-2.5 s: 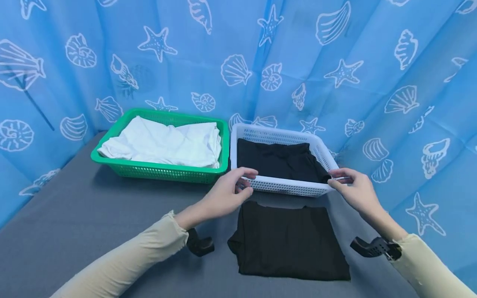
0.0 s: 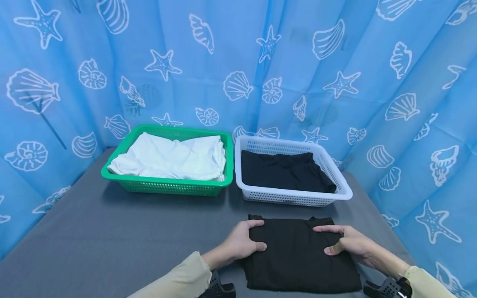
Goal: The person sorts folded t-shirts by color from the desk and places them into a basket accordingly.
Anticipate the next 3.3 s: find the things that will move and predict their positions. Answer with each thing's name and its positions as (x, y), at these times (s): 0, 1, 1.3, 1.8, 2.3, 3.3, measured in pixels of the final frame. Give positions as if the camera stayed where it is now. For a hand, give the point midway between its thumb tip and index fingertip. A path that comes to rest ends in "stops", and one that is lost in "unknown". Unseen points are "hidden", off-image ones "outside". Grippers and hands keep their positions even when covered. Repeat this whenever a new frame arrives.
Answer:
folded black t-shirt: (300, 255) (299, 254) (300, 255) (298, 246) (296, 227) (293, 157)
left hand: (271, 234) (271, 234) (271, 234) (270, 223) (266, 204) (261, 138)
right hand: (324, 242) (324, 242) (324, 242) (324, 231) (327, 211) (321, 145)

